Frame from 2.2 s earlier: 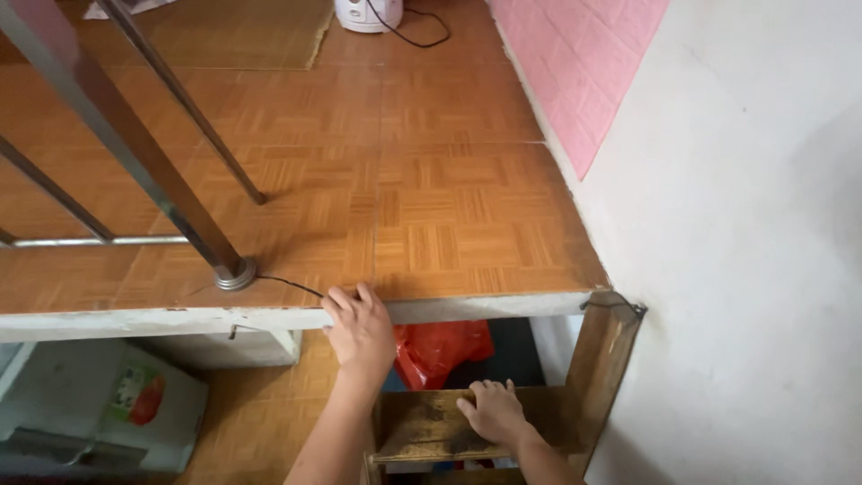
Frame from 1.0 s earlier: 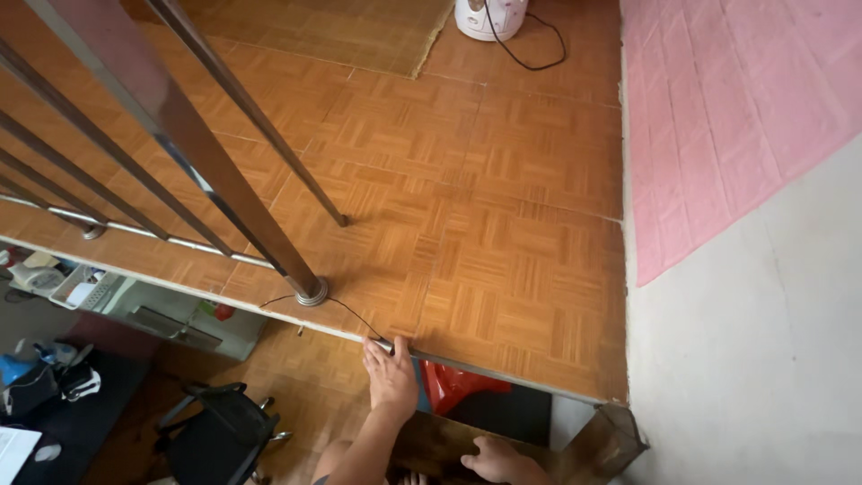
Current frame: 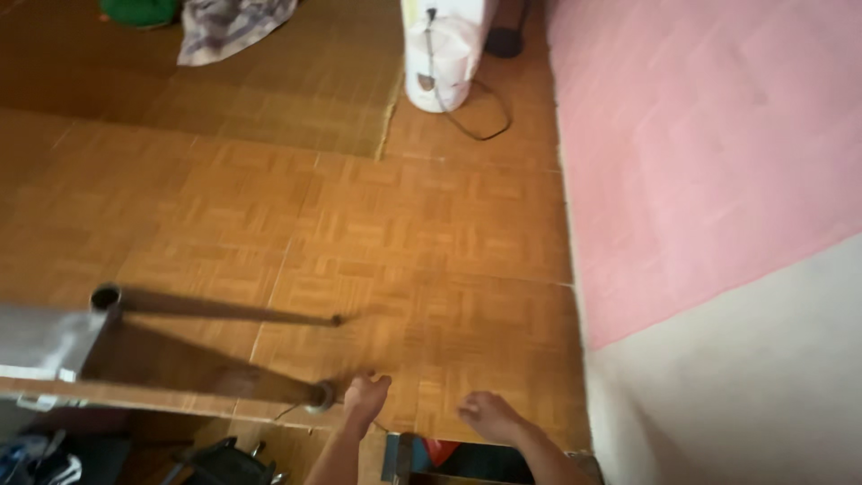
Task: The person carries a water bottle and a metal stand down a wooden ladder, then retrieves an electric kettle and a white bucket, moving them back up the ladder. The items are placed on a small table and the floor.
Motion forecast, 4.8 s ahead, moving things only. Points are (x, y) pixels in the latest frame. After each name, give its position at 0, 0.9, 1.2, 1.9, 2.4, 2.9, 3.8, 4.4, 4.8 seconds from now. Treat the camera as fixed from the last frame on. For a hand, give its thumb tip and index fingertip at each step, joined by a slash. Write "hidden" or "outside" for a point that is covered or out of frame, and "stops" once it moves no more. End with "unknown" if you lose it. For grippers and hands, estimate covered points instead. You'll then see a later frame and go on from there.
left hand: (387, 377)/(371, 371) (423, 352)/(420, 345) (404, 323)/(425, 324) (338, 248)/(365, 246) (337, 243)/(343, 249) (377, 194)/(381, 197) (366, 70)/(383, 70) outside outside
right hand: (458, 412)/(466, 414) (445, 358)/(441, 333) (396, 314)/(397, 295) (404, 280)/(404, 289) (323, 247)/(329, 261) (383, 197)/(380, 205) (431, 215)/(429, 226) (495, 134)/(492, 141) (525, 47)/(521, 50)

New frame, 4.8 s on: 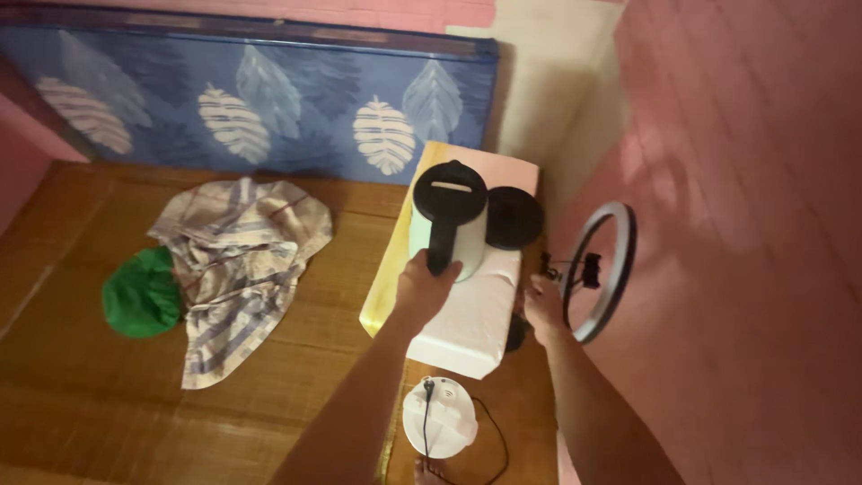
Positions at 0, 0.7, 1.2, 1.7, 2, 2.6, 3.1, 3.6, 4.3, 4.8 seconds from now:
pale green electric kettle with black lid: (448, 221) (414, 196) (264, 328) outside outside outside outside outside outside hidden
round black kettle base with power cord: (512, 218) (515, 222) (413, 270) (275, 377) (247, 418) (184, 430) (81, 481) outside outside outside
left hand: (460, 265)/(441, 264) (430, 258)/(418, 263) (364, 352)/(347, 342) (262, 470)/(242, 470) outside (160, 476)/(155, 477) outside outside outside outside
right hand: (528, 288)/(523, 286) (525, 246)/(525, 249) (404, 301)/(405, 309) (267, 412)/(268, 414) (246, 440)/(244, 445) (213, 421)/(217, 430) (126, 477)/(136, 484) outside outside outside

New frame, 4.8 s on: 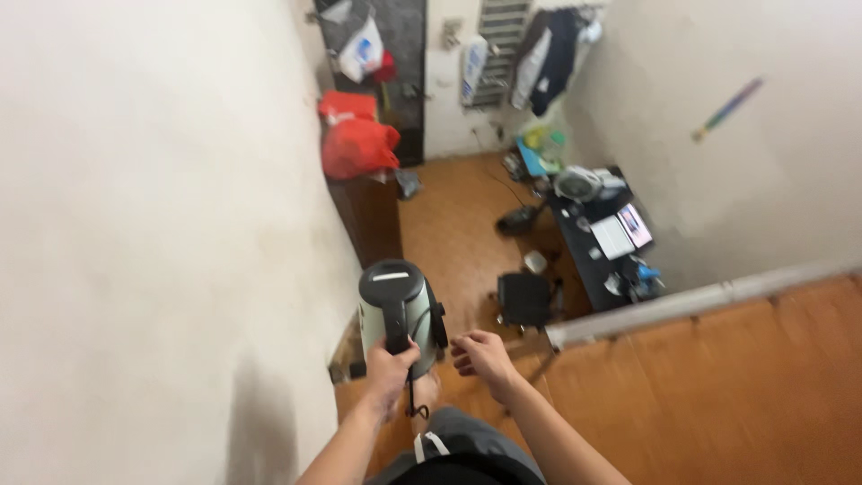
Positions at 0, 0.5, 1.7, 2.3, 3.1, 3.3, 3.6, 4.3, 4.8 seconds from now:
pale green electric kettle with black lid: (396, 313) (359, 217) (323, 117) (301, 87) (326, 81) (333, 83) (333, 78) (341, 81) (345, 78)
round black kettle base with power cord: (438, 319) (400, 217) (357, 129) (334, 101) (353, 93) (360, 91) (358, 86) (365, 87) (365, 80)
left hand: (417, 345)/(414, 343) (381, 247)/(379, 248) (338, 151)/(336, 150) (317, 119)/(315, 118) (336, 111)/(333, 109) (339, 111)/(337, 110) (342, 107)/(345, 99) (353, 111)/(352, 103) (356, 103)/(354, 99)
right hand: (459, 335)/(452, 342) (433, 255)/(429, 264) (368, 159)/(365, 168) (364, 133)/(361, 142) (360, 119)/(356, 127) (349, 99)/(342, 109) (336, 96)/(336, 104) (340, 96)/(346, 98) (342, 87)/(346, 87)

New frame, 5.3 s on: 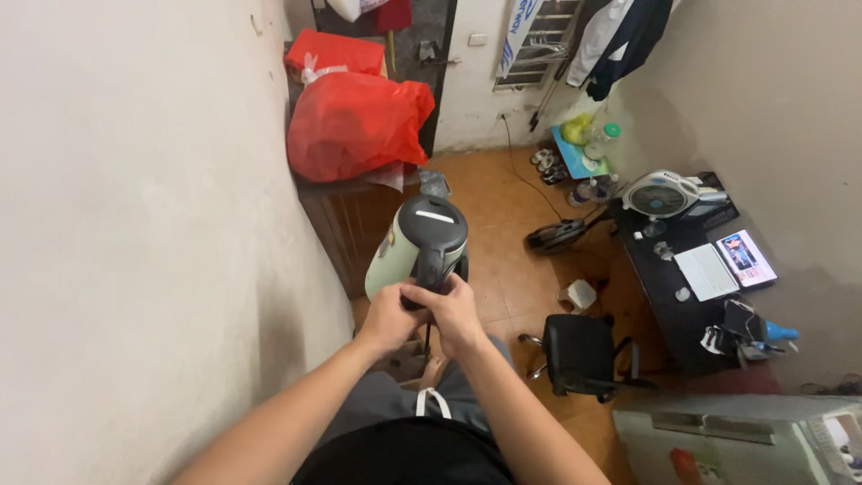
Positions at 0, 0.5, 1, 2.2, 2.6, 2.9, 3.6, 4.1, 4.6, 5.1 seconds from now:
pale green electric kettle with black lid: (420, 248) (422, 238) (435, 226) (419, 209) (423, 205) (433, 193) (454, 200) (462, 195) (483, 200) (513, 187)
round black kettle base with power cord: (463, 265) (464, 254) (471, 242) (448, 229) (451, 220) (457, 210) (468, 220) (475, 214) (497, 224) (538, 212)
left hand: (435, 310)/(431, 296) (429, 297)/(430, 279) (436, 285)/(440, 260) (414, 257)/(418, 241) (416, 248)/(421, 232) (422, 234)/(429, 218) (452, 215)/(447, 219) (455, 211)/(451, 210) (482, 217)/(477, 215) (509, 197)/(507, 196)
right hand: (408, 286)/(416, 275) (418, 276)/(430, 263) (430, 264)/(442, 254) (410, 245)/(422, 239) (416, 232)/(427, 231) (425, 216)/(435, 216) (439, 224)/(447, 224) (449, 222)/(452, 220) (489, 224)/(486, 225) (517, 217)/(517, 215)

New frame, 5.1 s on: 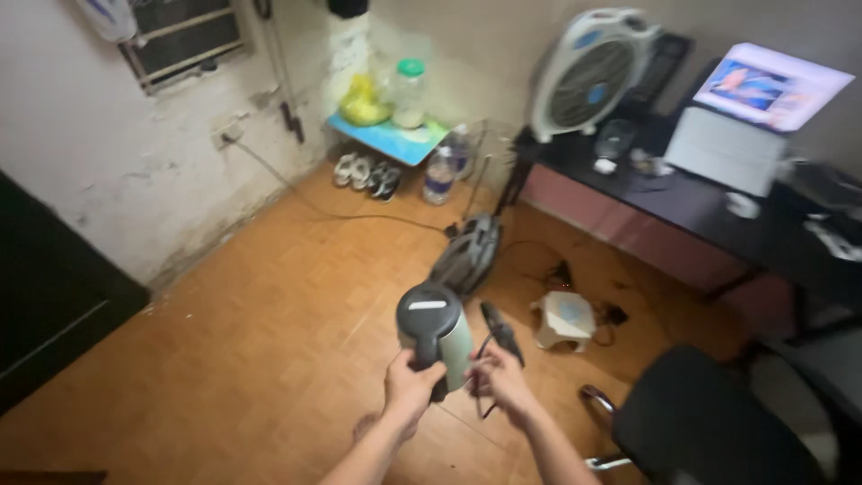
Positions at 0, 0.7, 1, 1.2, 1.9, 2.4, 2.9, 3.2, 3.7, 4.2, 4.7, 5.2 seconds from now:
pale green electric kettle with black lid: (434, 334) (346, 180) (356, 137) (362, 113) (392, 76) (411, 58) (419, 90) (423, 96) (426, 92) (423, 107) stops
round black kettle base with power cord: (501, 333) (410, 218) (416, 183) (420, 160) (424, 140) (426, 151) hidden hidden hidden hidden hidden hidden
left hand: (444, 363)/(435, 358) (361, 230)/(354, 232) (363, 188)/(356, 189) (367, 166)/(360, 167) (387, 128)/(380, 130) (399, 115)/(392, 113) (411, 139)/(405, 136) (416, 142)/(410, 141) (419, 136)/(415, 134) (413, 151)/(405, 140) (411, 163)/(397, 153) (407, 181)/(404, 179)
right hand: (476, 370)/(470, 363) (413, 243)/(409, 242) (410, 203)/(409, 201) (414, 178)/(412, 178) (418, 157)/(415, 156) (415, 169)/(413, 168) (418, 197)/(415, 200) (420, 199)/(417, 199) (421, 202)/(419, 202) (421, 215)/(422, 216) (424, 177)/(429, 181) (421, 167)/(418, 171)

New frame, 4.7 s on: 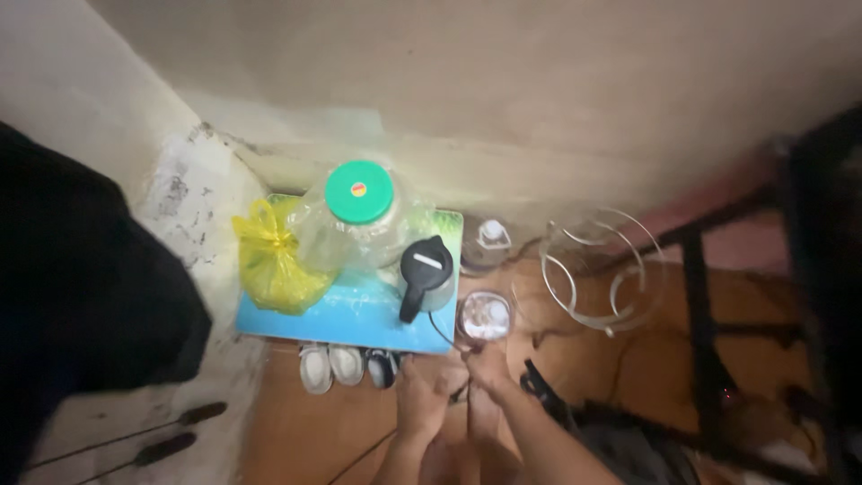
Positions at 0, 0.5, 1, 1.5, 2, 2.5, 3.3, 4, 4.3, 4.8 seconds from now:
left hand: (447, 374)/(408, 352) (459, 421)/(446, 402) (575, 448)/(563, 431) outside outside unknown
right hand: (465, 355)/(469, 344) (489, 423)/(484, 426) (603, 442)/(593, 437) outside outside unknown

